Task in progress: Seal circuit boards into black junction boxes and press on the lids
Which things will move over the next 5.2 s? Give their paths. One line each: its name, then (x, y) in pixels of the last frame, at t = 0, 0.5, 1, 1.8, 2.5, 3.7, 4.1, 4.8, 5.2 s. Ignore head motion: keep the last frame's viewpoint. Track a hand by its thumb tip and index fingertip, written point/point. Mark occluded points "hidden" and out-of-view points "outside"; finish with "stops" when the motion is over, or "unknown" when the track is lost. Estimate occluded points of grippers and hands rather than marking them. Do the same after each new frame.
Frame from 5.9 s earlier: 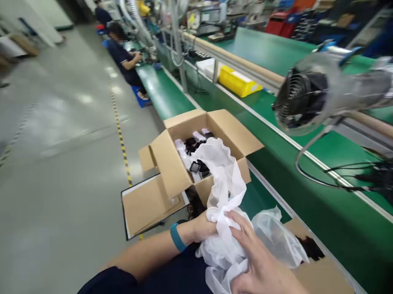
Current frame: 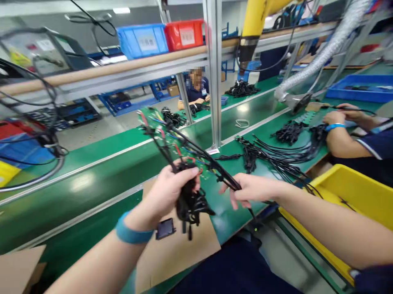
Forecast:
round green circuit board with black cables: (149, 120) (162, 175) (170, 208) (172, 209) (162, 211) (161, 220) (150, 219) (91, 182) (163, 178)
round green circuit board with black cables: (163, 132) (167, 182) (171, 221) (181, 230) (172, 236) stops
round green circuit board with black cables: (177, 145) (177, 192) (177, 232) (185, 240) (179, 246) stops
round green circuit board with black cables: (190, 158) (187, 202) (184, 243) (189, 250) (185, 256) stops
round green circuit board with black cables: (204, 170) (197, 213) (191, 255) (193, 264) (192, 268) stops
left hand: (199, 174)/(196, 181) (252, 172)/(251, 175) (171, 242)/(171, 219) (175, 219)/(168, 213) unknown
right hand: (233, 198)/(222, 194) (214, 170)/(214, 179) (233, 191)/(236, 183) (168, 197)/(172, 191) (173, 198)/(177, 199) (166, 212)/(166, 210) (152, 224)/(154, 212) (188, 161)/(194, 163) (203, 167)/(207, 167)

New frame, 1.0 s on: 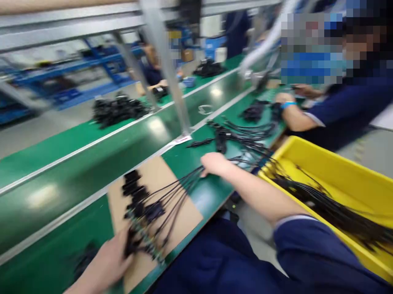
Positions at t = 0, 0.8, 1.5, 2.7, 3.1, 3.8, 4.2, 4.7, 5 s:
round green circuit board with black cables: (131, 215) (138, 213) (125, 219) (125, 230) (105, 236) outside (126, 180) (123, 179) (123, 179)
round green circuit board with black cables: (139, 226) (155, 230) (145, 240) (145, 240) (145, 240) (145, 240) (145, 240) (142, 241) (114, 241)
round green circuit board with black cables: (146, 237) (159, 240) (151, 249) stops
round green circuit board with black cables: (153, 247) (161, 251) (158, 259) stops
round green circuit board with black cables: (160, 258) (165, 265) (164, 270) stops
left hand: (140, 249)/(139, 224) (143, 222)/(135, 218) unknown
right hand: (203, 179)/(206, 170) (131, 201)/(138, 192) (139, 201)/(144, 201) (130, 219)/(130, 216) (103, 243)/(109, 226) (141, 158)/(152, 159) (173, 159)/(177, 158) (164, 207)/(169, 207) (157, 195)/(161, 199)

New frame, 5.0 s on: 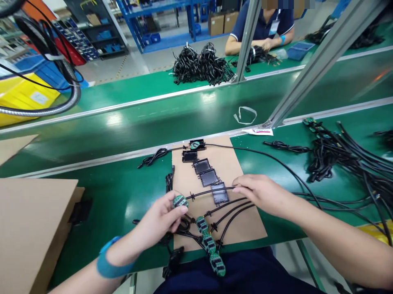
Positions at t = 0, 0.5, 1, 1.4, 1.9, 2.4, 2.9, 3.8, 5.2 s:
round green circuit board with black cables: (180, 202) (186, 152) (187, 155) stops
round green circuit board with black cables: (202, 224) (202, 224) (201, 223) (198, 208) (195, 166) (198, 163) stops
round green circuit board with black cables: (209, 243) (209, 243) (209, 243) (209, 243) (209, 243) (210, 240) (208, 227) (210, 176) (204, 182)
round green circuit board with black cables: (217, 264) (217, 264) (217, 264) (217, 264) (217, 264) (217, 264) (215, 244) (216, 255) (190, 225)
left hand: (188, 208)/(185, 208) (187, 155)/(184, 149) (207, 229)/(200, 223) (198, 210)/(200, 203) (194, 171)/(190, 160) (212, 234)/(206, 226) (207, 231)/(204, 234) (206, 179)/(197, 177) (197, 229)/(190, 235)
right hand: (235, 188)/(234, 191) (253, 149)/(267, 154) (231, 207)/(235, 203) (241, 196)/(236, 193) (275, 144)/(293, 151) (232, 217)/(235, 211) (233, 215)/(234, 214) (236, 172)/(238, 173) (289, 155)/(300, 158)

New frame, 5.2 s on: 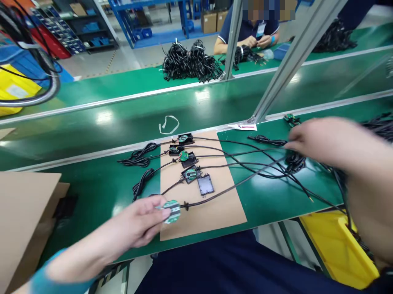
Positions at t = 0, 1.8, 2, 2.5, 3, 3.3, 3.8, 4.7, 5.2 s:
round green circuit board with black cables: (171, 212) (196, 195) (201, 195) stops
white sealant tube with red stripe: (244, 127) (244, 127) (244, 127) (244, 127) (244, 127) (244, 127) (244, 127) (235, 123) (199, 146)
left hand: (177, 214)/(172, 221) (188, 198)/(183, 201) (197, 194)/(191, 196) (178, 160)/(175, 163) (185, 162)/(181, 167) (186, 161)/(178, 164) (173, 151)/(171, 151) (177, 150)/(171, 153) (203, 162)/(202, 164)

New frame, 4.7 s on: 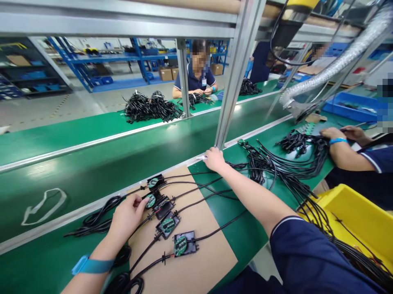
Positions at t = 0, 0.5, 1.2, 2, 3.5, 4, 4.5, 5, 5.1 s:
white sealant tube with red stripe: (203, 157) (170, 195) (163, 210) (145, 162) (138, 176) (140, 173) (143, 175) (141, 178) (141, 181)
left hand: (148, 199)/(141, 205) (177, 214)/(177, 213) (170, 225)/(174, 233) (137, 192)/(140, 191) (138, 193)/(141, 192) (138, 193)/(141, 192) (137, 193)/(141, 193) (128, 209)/(128, 202) (127, 218)/(127, 211)
right hand: (204, 160)/(204, 158) (167, 194)/(174, 194) (159, 202)/(169, 216) (139, 170)/(147, 168) (138, 180)/(139, 181) (141, 178)/(142, 179) (144, 179)/(146, 181) (140, 182)/(145, 185) (140, 183)/(147, 186)

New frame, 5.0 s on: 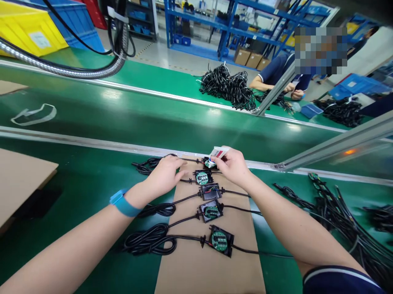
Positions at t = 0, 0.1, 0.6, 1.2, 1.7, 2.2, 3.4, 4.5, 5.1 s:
white sealant tube with red stripe: (219, 154) (217, 156) (219, 155) (209, 169) (214, 171) (209, 175) (257, 180) (251, 186) (250, 187)
left hand: (187, 172)/(188, 164) (183, 179)/(184, 172) (182, 182)/(183, 181) (182, 180)/(182, 182) (182, 180)/(182, 182) (182, 180)/(182, 181) (203, 204)/(203, 204) (204, 202)/(205, 196) (209, 196)/(201, 200)
right hand: (213, 156)/(216, 161) (214, 157)/(217, 163) (214, 158)/(216, 163) (205, 170)/(206, 176) (209, 172)/(209, 177) (206, 175)/(204, 181) (248, 184)/(246, 184) (243, 184)/(242, 185) (242, 186)/(244, 186)

